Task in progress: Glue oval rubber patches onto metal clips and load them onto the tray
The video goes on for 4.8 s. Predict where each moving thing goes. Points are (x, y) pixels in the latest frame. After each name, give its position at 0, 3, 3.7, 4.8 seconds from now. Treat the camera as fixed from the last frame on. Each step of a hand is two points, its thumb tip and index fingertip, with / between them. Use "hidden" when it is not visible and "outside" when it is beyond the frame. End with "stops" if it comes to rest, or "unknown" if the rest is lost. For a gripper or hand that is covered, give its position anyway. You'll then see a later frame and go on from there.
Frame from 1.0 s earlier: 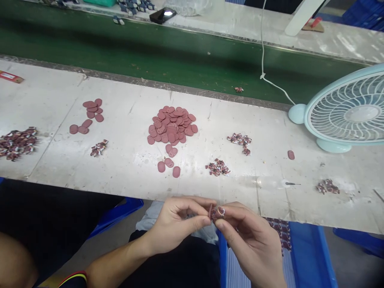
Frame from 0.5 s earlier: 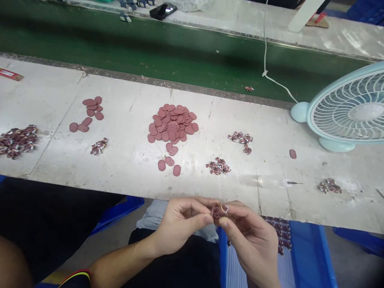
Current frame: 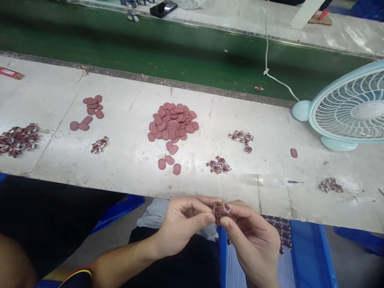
metal clip: (259, 88) (330, 11) hidden hidden
maroon oval rubber patch: (177, 169) hidden (199, 184) (208, 186)
left hand: (215, 216)/(216, 217) (201, 184)/(207, 180) (195, 188)/(200, 175) (206, 192)/(211, 183)
right hand: (223, 219)/(224, 211) (287, 73)/(286, 76) (301, 191)/(270, 173) unknown

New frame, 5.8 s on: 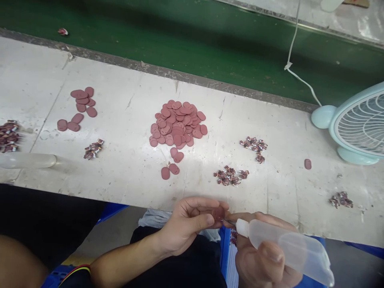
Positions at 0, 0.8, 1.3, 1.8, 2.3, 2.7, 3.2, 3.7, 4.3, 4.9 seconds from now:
clear plastic glue bottle: (287, 249) (296, 208) (297, 195) stops
maroon oval rubber patch: (218, 214) (216, 215) (208, 210) (213, 214) (229, 222) (229, 223) (231, 226) (234, 235) (231, 230) (267, 249)
metal clip: hidden hidden hidden (258, 190) (236, 220) (235, 219) (238, 221) (241, 230) (239, 222) (274, 244)
left hand: (217, 219)/(219, 204) (213, 216)/(216, 203) (202, 207)/(206, 196) (205, 210)/(208, 201) (214, 222)/(213, 208) (214, 220)/(217, 221) (215, 219)/(217, 221) (217, 222)/(221, 226) (212, 220)/(216, 216) (190, 192)/(197, 170)
right hand: (266, 239)/(257, 223) (307, 209)/(286, 195) (274, 192)/(264, 189) (250, 194)/(250, 184) (224, 222)/(223, 210) (223, 221)/(221, 210) (224, 222)/(224, 213) (227, 227)/(228, 218) (231, 222)/(232, 212) (259, 240)/(258, 230)

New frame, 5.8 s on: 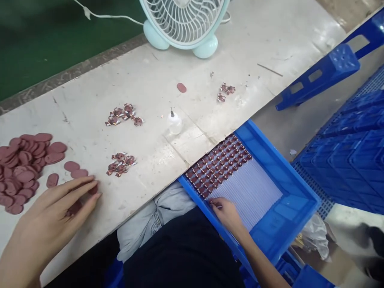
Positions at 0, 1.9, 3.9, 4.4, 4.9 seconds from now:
blue plastic tray: (249, 192) (241, 189) hidden hidden hidden
metal clip: (213, 205) (209, 198) hidden hidden hidden
left hand: (98, 198)/(101, 179) (176, 191)/(177, 179) outside unknown
right hand: (210, 203)/(211, 202) (272, 208)/(271, 208) outside outside outside

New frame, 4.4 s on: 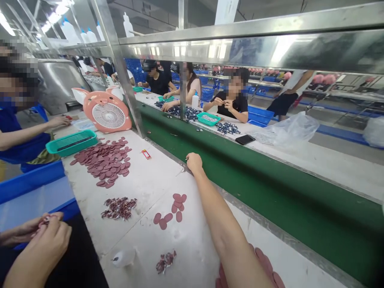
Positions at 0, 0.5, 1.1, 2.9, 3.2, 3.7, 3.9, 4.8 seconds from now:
metal clip: (187, 159) (255, 207) hidden hidden hidden hidden hidden hidden
right hand: (184, 159)/(186, 156) (246, 209)/(248, 203) unknown

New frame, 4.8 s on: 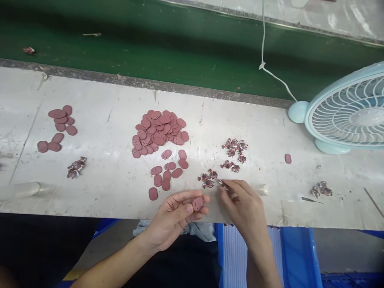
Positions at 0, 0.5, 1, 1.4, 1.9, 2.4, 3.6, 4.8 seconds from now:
clear plastic glue bottle: (282, 194) (282, 194) (282, 194) (282, 194) (282, 194) (282, 194) (282, 194) outside
maroon oval rubber patch: (197, 203) (209, 214) (209, 212) (209, 211) (222, 217) (268, 255) hidden hidden
metal clip: (221, 183) (218, 213) (216, 211) (216, 208) (229, 215) (272, 251) hidden hidden
maroon oval rubber patch: (153, 194) (153, 194) (153, 194) (153, 194) (153, 194) (150, 196) (172, 214) (209, 237)
left hand: (193, 205)/(201, 193) (205, 220)/(209, 202) (206, 217)/(204, 218) (204, 215)/(205, 217) (174, 220)/(177, 207) (156, 211)/(156, 200) (176, 221)/(176, 210) (206, 250)/(211, 228)
right hand: (224, 187)/(222, 181) (215, 220)/(215, 216) (214, 218)/(214, 213) (214, 217)/(212, 212) (230, 221)/(231, 214) (274, 254)/(273, 250) (264, 250)/(258, 248) (244, 268)/(251, 250)

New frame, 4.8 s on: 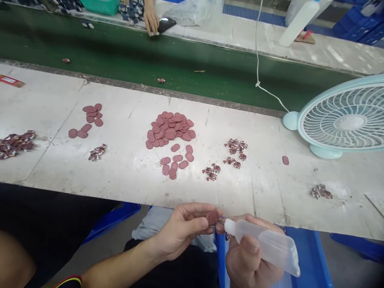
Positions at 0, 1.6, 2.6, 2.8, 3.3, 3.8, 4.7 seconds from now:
clear plastic glue bottle: (265, 243) (270, 190) stops
maroon oval rubber patch: (212, 217) (199, 210) (172, 198) (169, 192) (188, 208) (192, 207) (196, 209)
metal clip: (161, 81) (161, 81) (194, 72) (184, 100) (194, 208) (196, 205) (201, 206)
left hand: (210, 221)/(214, 207) (198, 213)/(203, 203) (169, 197)/(176, 190) (167, 192)/(174, 185) (185, 212)/(189, 199) (189, 213)/(188, 214) (192, 212)/(194, 214)
right hand: (245, 231)/(251, 220) (284, 198)/(269, 186) (191, 75)/(197, 73) (189, 109)/(192, 110) (196, 213)/(192, 205) (196, 216)/(192, 205) (201, 216)/(198, 209)

